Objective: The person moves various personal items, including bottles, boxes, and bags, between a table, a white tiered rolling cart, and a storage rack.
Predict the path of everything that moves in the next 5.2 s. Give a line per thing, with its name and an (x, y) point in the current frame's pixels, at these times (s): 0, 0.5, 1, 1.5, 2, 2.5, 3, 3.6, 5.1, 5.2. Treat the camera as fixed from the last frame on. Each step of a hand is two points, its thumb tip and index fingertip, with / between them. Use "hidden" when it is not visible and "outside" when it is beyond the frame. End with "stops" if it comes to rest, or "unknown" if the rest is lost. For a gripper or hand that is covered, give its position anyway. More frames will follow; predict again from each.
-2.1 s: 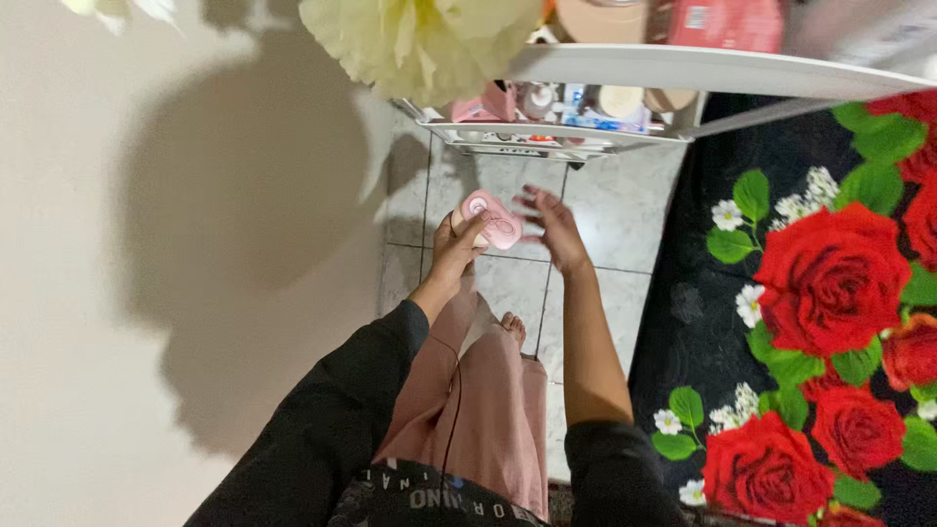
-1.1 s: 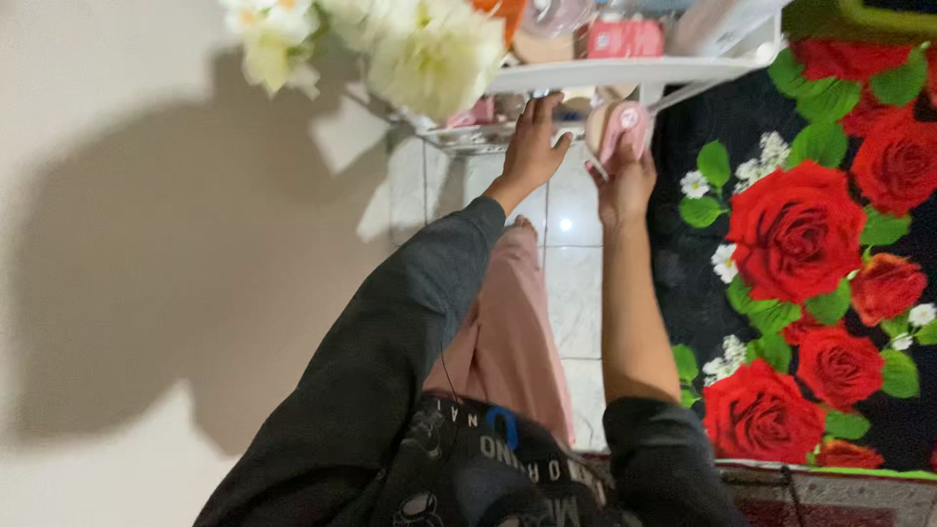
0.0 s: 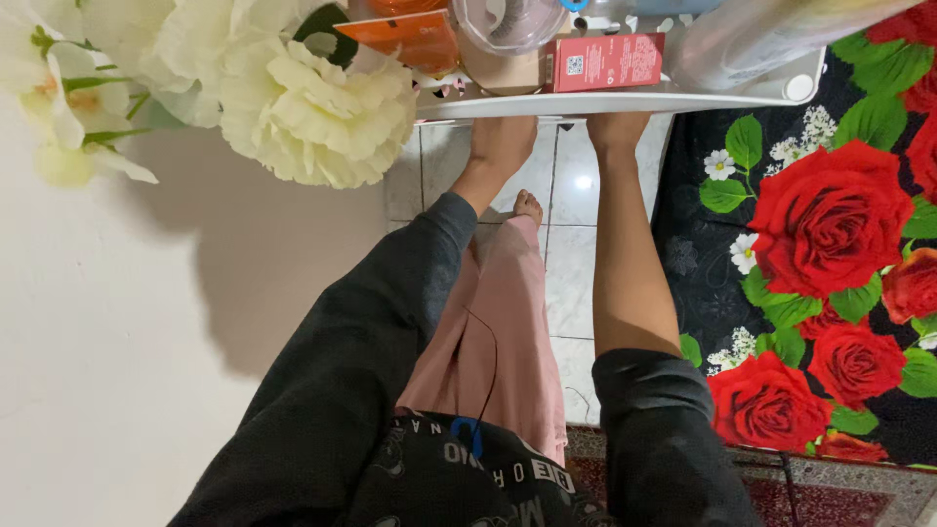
left hand: (527, 122)/(526, 116) (525, 165)/(529, 116) (495, 194)/(501, 151) (492, 201)/(502, 158) (550, 341)/(587, 296) outside outside outside outside outside
right hand: (596, 83)/(606, 79) (563, 120)/(579, 89) (594, 82)/(621, 85) (561, 137)/(589, 109) (623, 354)/(650, 344) outside outside outside outside outside

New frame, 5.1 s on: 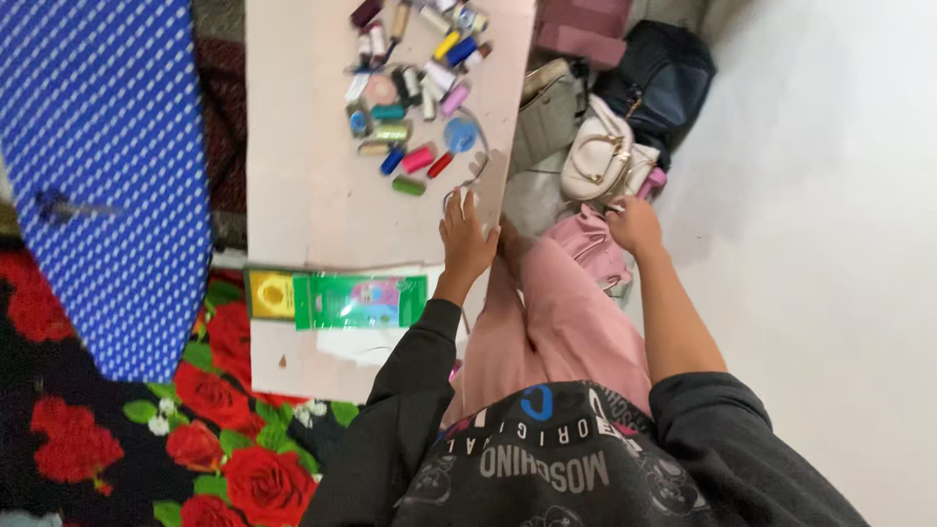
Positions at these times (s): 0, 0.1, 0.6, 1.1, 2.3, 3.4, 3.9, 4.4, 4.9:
pink cardboard box: (583, 26) (583, 26) (583, 26) (584, 34) outside (316, 261) (319, 288) stops
left hand: (499, 228)/(470, 189) (509, 206)/(480, 166) (557, 58)/(555, 16) (543, 41)/(545, 12) (589, 111)/(584, 54) (372, 300)/(367, 312) (448, 251)/(439, 272) (558, 68)/(543, 14) (549, 61)/(539, 15)
right hand: (613, 211)/(617, 200) (612, 191)/(619, 180) (608, 90)/(617, 81) (596, 56)/(605, 33) outside (328, 310)/(326, 308) (582, 141)/(578, 146) (610, 110)/(610, 102) (549, 102)/(542, 94)

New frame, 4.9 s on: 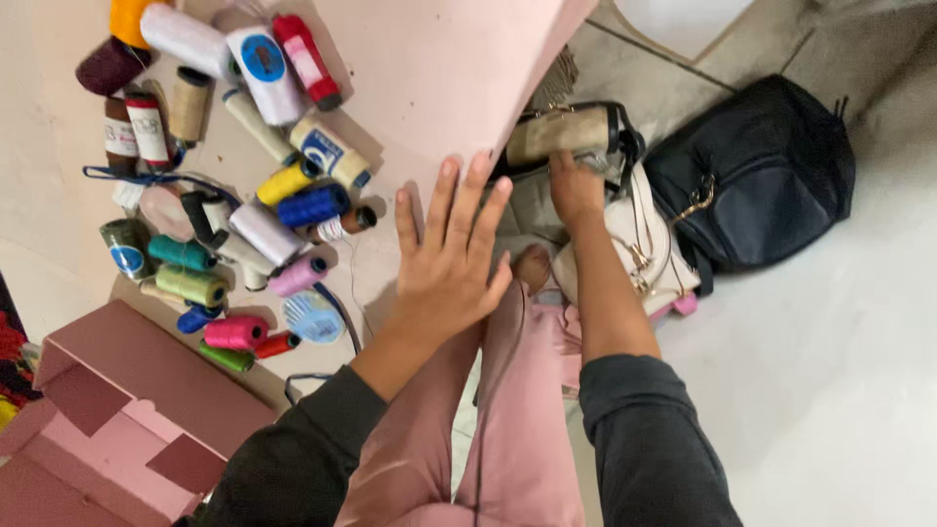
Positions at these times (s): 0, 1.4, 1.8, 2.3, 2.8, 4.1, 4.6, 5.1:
tan bag with black strap: (564, 135) (564, 135) (564, 135) (564, 135) (564, 135) (676, 230) hidden hidden
left hand: (505, 254)/(500, 181) (499, 444)/(394, 259) (567, 352)/(449, 77) (762, 270)/outside (622, 264)/(618, 54) (570, 313)/(565, 225) unknown

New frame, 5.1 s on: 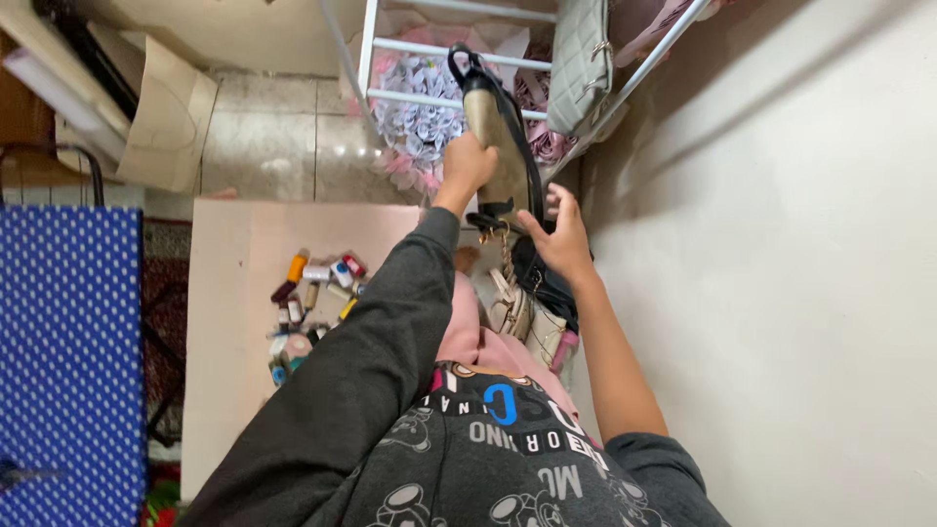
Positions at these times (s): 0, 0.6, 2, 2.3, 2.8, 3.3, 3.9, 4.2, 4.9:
tan bag with black strap: (498, 146) (533, 14) outside (535, 9) (538, 18) outside (550, 21) (539, 45) (539, 45)
left hand: (493, 146)/(478, 146) (534, 7)/(530, 6) outside outside (525, 20)/outside (548, 8)/outside (554, 23)/outside (564, 91)/(559, 39) (534, 240)/(527, 203)
right hand: (521, 212)/(553, 182) (595, 139)/(605, 137) (593, 41)/(583, 54) outside/(653, 4) (624, 40)/(622, 64) (631, 38)/(638, 57) (636, 108)/(636, 117) (626, 190)/(627, 199) (581, 287)/(581, 291)

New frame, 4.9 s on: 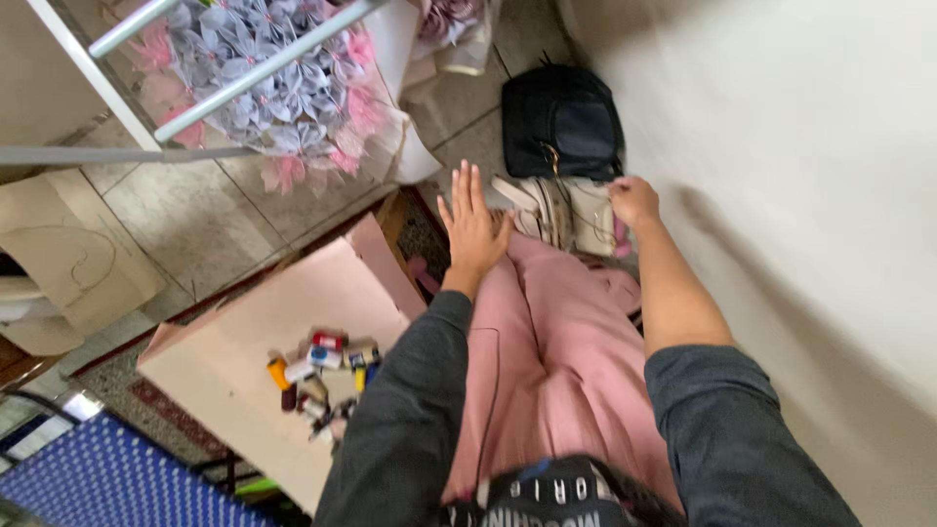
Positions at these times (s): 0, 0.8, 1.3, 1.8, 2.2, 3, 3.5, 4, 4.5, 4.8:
cream zippered handbag: (539, 209) (529, 209) (500, 213) (353, 177) outside (260, 9) hidden hidden hidden hidden
cream clutch with gold handle: (590, 217) (590, 217) (590, 217) (590, 217) (590, 217) (590, 217) (590, 217) (526, 201) (525, 226) (515, 294)
left hand: (512, 210)/(472, 165) (498, 224)/(468, 204) (510, 277)/(474, 243) (453, 291)/(358, 267) (91, 54)/(24, 43) (236, 66)/(144, 71) (475, 290)/(425, 280) (499, 249)/(473, 246) (506, 264)/(481, 262) (516, 312)/(496, 295)
right hand: (612, 187)/(613, 188) (540, 212)/(548, 206) (513, 226)/(510, 196) (293, 206)/(269, 147) (242, 95)/(221, 70) (483, 166)/(479, 162) (554, 238)/(558, 232) (540, 217)/(562, 188) (538, 237)/(543, 227) (542, 306)/(535, 289)

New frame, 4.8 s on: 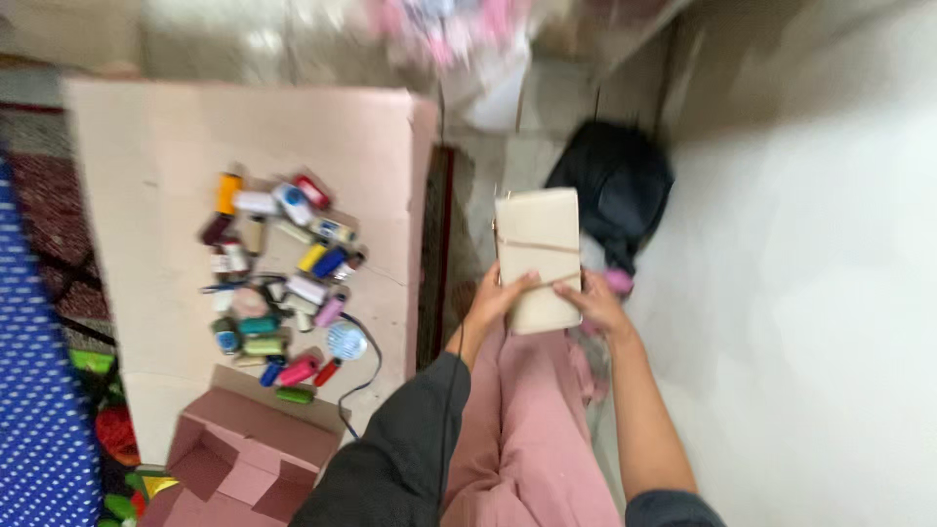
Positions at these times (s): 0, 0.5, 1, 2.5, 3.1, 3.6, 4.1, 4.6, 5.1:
cream clutch with gold handle: (539, 259) (438, 148) outside outside outside outside hidden hidden hidden
left hand: (533, 273)/(512, 257) (429, 195)/(403, 179) outside/(234, 22) outside outside outside (570, 111)/(549, 33) (562, 195)/(543, 151) (541, 206)/(523, 167)
right hand: (555, 287)/(553, 272) (544, 199)/(547, 183) outside/(521, 6) outside outside outside (692, 214)/(703, 212) (638, 219)/(659, 216) (637, 198)/(648, 202)

